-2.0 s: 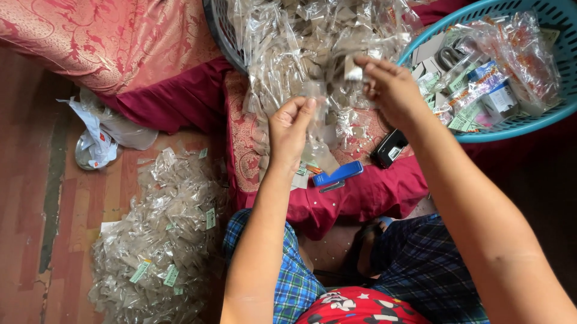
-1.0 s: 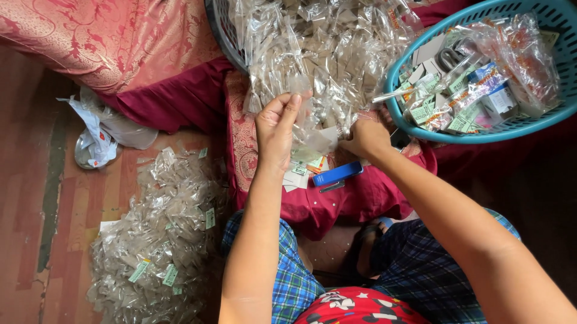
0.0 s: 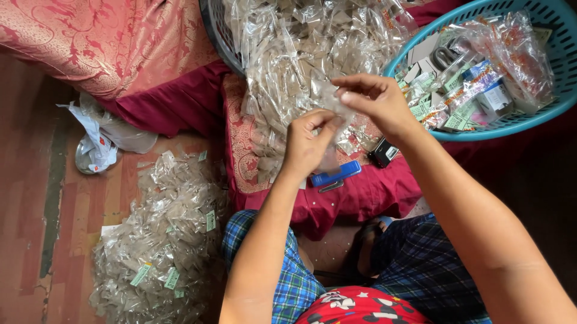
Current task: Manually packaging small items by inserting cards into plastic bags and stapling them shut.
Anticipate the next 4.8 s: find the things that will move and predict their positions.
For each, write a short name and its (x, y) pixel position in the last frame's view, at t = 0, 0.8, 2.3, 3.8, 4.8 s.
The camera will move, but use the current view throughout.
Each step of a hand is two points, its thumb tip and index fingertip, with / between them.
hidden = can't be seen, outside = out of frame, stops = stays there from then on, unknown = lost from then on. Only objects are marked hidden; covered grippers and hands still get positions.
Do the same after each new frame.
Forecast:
bunch of clear plastic sachets: (330, 121) (328, 136) (314, 125) (349, 131) (338, 130)
left hand: (342, 118)/(343, 124) (326, 103)/(332, 104) (316, 106)/(319, 108) (344, 126)/(349, 122) (334, 108)/(342, 110)
right hand: (336, 101)/(334, 83) (323, 98)/(325, 93) (326, 121)/(316, 125) (361, 74)/(364, 74) (330, 96)/(332, 96)

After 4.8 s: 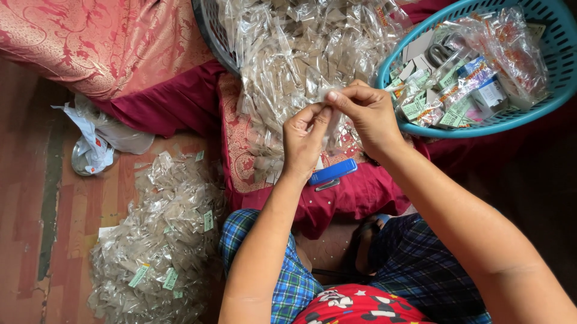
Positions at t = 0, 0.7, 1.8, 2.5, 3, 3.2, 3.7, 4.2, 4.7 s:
blue stapler: (333, 173) (333, 173) (333, 173) (333, 173) (333, 173) (333, 173) (333, 173) (338, 182) (387, 63)
bunch of clear plastic sachets: (334, 128) (384, 126) (386, 88) (329, 137) (327, 138) (325, 135) (300, 126) (294, 121) (353, 131)
small white header card: hidden hidden (283, 122) (311, 95) (313, 97) (319, 100) (284, 89) (280, 91) (351, 111)
left hand: (330, 106)/(337, 108) (369, 152)/(384, 149) (278, 119)/(281, 115) (302, 105)/(294, 101) (312, 110)/(302, 99) (314, 110)/(303, 91) (286, 105)/(290, 113) (284, 104)/(285, 117) (350, 124)/(336, 139)
right hand: (326, 94)/(328, 94) (390, 55)/(385, 60) (397, 45)/(392, 45) (318, 101)/(350, 51) (317, 104)/(341, 56) (317, 110)/(322, 103) (316, 126)/(329, 114) (337, 183)/(334, 173) (383, 53)/(367, 47)

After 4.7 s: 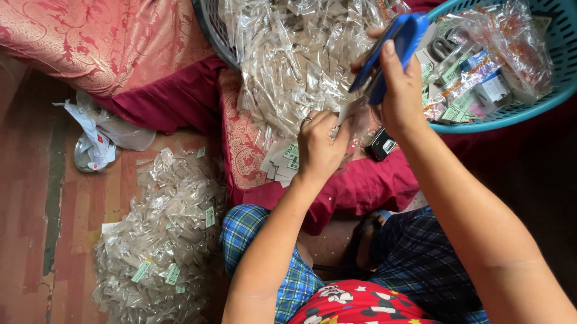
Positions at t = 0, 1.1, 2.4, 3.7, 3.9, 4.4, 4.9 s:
blue stapler: (389, 56) (382, 85) (342, 159) stops
bunch of clear plastic sachets: (355, 126) (354, 133) (300, 159) (300, 167) hidden hidden hidden
bunch of clear plastic sachets: hidden hidden hidden (329, 107) (327, 105) (334, 106) (338, 119)
left hand: (352, 119)/(338, 135) (356, 119)/(341, 137) (301, 141)/(300, 139) (311, 102)/(311, 78) (341, 112)/(339, 98) (345, 111)/(349, 117) (342, 106)/(335, 100)
right hand: (385, 46)/(370, 40) (405, 63)/(380, 81) (338, 138)/(343, 126) (345, 72)/(352, 70) (335, 85)/(346, 79) (325, 91)/(328, 84) (321, 91)/(331, 89)

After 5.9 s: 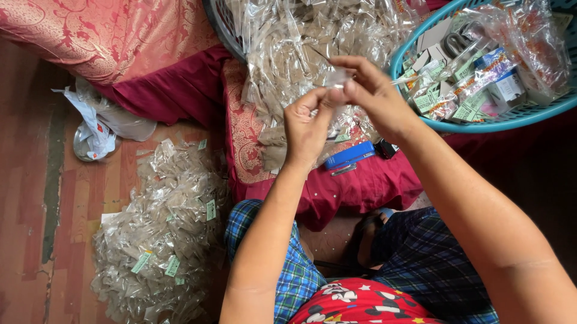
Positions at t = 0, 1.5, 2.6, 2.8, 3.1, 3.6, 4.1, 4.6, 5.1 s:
bunch of clear plastic sachets: (337, 108) (351, 101) (335, 111) (331, 111) (340, 114) (344, 117) (286, 99) (291, 100) (333, 106)
left hand: (337, 94)/(343, 92) (342, 108)/(347, 104) (331, 88)/(336, 85) (331, 89)/(337, 86) (339, 90)/(346, 88) (346, 93)/(352, 95) (281, 80)/(290, 85) (286, 81)/(293, 87) (331, 102)/(337, 96)
right hand: (339, 94)/(330, 70) (355, 65)/(365, 67) (332, 91)/(342, 64) (322, 104)/(339, 61) (336, 88)/(341, 77) (336, 81)/(340, 80) (334, 128)/(329, 117) (344, 84)/(344, 83) (348, 78)/(343, 76)

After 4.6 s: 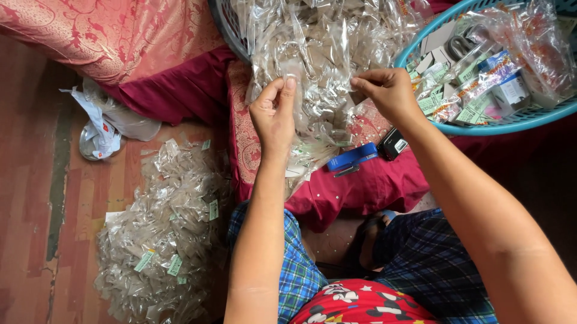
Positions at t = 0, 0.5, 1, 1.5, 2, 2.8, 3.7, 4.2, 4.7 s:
bunch of clear plastic sachets: (296, 101) (338, 107) (335, 108) (359, 100) (343, 115) (331, 112) (336, 109) (340, 118) (350, 122)
left hand: (291, 82)/(298, 88) (335, 103)/(341, 97) (337, 101)/(340, 96) (351, 101)/(353, 98) (340, 92)/(346, 96) (330, 92)/(336, 94) (338, 96)/(343, 101) (331, 95)/(337, 92) (337, 97)/(347, 101)
right hand: (349, 86)/(348, 85) (352, 79)/(348, 77) (357, 95)/(350, 100) (381, 58)/(383, 57) (339, 94)/(344, 80) (367, 72)/(364, 71) (348, 84)/(340, 77) (338, 93)/(349, 61) (344, 86)/(346, 84)

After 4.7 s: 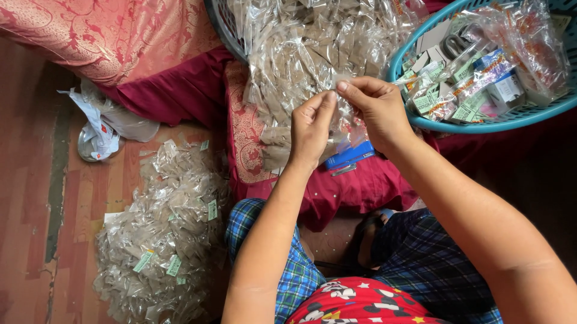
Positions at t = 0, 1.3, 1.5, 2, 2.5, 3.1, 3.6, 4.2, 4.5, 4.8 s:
blue stapler: (350, 156) (350, 156) (350, 156) (350, 156) (350, 156) (350, 156) (350, 156) (338, 162) (345, 141) (409, 41)
bunch of clear plastic sachets: (344, 121) (387, 107) (384, 104) (404, 81) (357, 116) (344, 125) (345, 122) (287, 99) (290, 103) (355, 124)
small white header card: hidden hidden hidden hidden (306, 79) (337, 77) (348, 83) (276, 67) (281, 72) (355, 93)
left hand: (332, 96)/(342, 101) (349, 126)/(347, 160) (342, 122)/(349, 143) (340, 135)/(341, 135) (290, 90)/(290, 87) (327, 93)/(326, 87) (342, 98)/(341, 94) (270, 85)/(273, 103) (278, 89)/(279, 104) (345, 105)/(338, 122)
right hand: (338, 86)/(340, 83) (411, 36)/(400, 40) (413, 36)/(404, 36) (428, 30)/(419, 29) (361, 74)/(360, 68) (334, 90)/(366, 39) (338, 95)/(341, 80) (349, 162)/(339, 150) (345, 152)/(340, 138) (401, 32)/(387, 30)

